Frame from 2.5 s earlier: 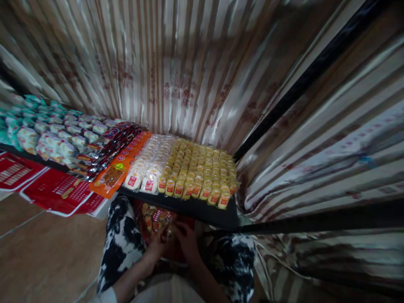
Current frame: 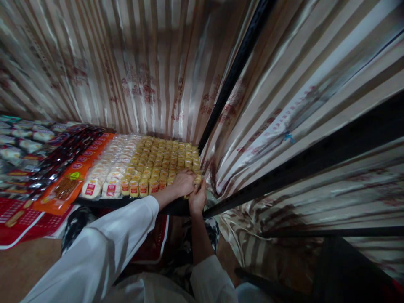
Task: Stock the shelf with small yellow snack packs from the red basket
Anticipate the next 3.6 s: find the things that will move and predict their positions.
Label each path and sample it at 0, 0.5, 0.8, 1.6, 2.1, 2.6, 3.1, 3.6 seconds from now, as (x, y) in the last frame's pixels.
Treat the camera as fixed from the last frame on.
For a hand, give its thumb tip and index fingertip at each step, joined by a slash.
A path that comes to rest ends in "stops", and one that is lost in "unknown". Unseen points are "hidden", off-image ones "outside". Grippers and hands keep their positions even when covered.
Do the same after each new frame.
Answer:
left hand: (195, 184)/(197, 181) (199, 178)/(200, 172) (191, 179)/(194, 171) (190, 186)/(193, 180) (194, 176)/(199, 169) (202, 180)/(204, 175) (200, 181)/(200, 178) (198, 181)/(199, 180)
right hand: (197, 186)/(203, 178) (200, 185)/(203, 178) (198, 191)/(200, 181) (201, 187)/(209, 180) (197, 195)/(207, 183) (192, 207)/(195, 195) (194, 195)/(197, 185) (193, 196)/(194, 187)

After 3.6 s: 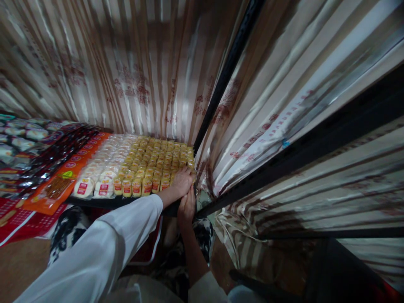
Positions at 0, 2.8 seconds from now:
left hand: (192, 181)/(193, 180) (129, 265)/(131, 254)
right hand: (186, 196)/(187, 187) (132, 259)/(129, 250)

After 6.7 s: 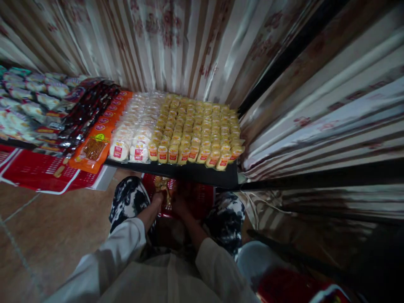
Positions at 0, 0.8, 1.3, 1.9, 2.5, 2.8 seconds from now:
small yellow snack pack: hidden hidden (179, 192) (198, 166) (195, 159) (194, 158)

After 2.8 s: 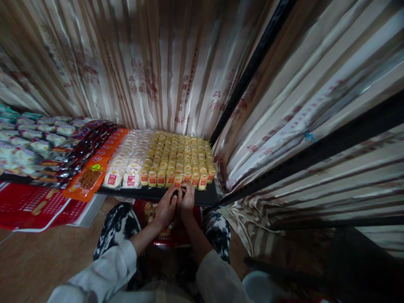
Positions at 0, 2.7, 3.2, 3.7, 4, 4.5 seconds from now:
small yellow snack pack: hidden hidden hidden (171, 217) (179, 213) (188, 196)

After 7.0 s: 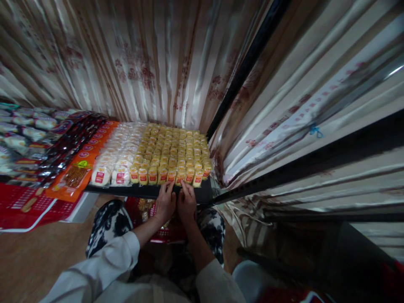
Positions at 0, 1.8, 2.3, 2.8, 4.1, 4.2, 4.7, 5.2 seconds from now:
small yellow snack pack: hidden hidden hidden (158, 212) (213, 181) (213, 182) (209, 179) (207, 178)

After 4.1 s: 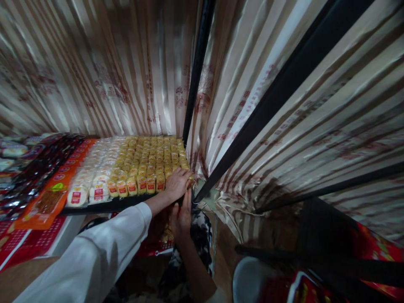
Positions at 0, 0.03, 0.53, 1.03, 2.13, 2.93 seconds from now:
small yellow snack pack: (190, 180) (190, 181) (187, 179) (184, 178) (185, 176) (184, 171)
left hand: (189, 180)/(194, 174) (189, 180)/(193, 174) (186, 178)/(190, 172) (182, 195)/(186, 188) (178, 199)/(185, 190) (179, 198)/(184, 189)

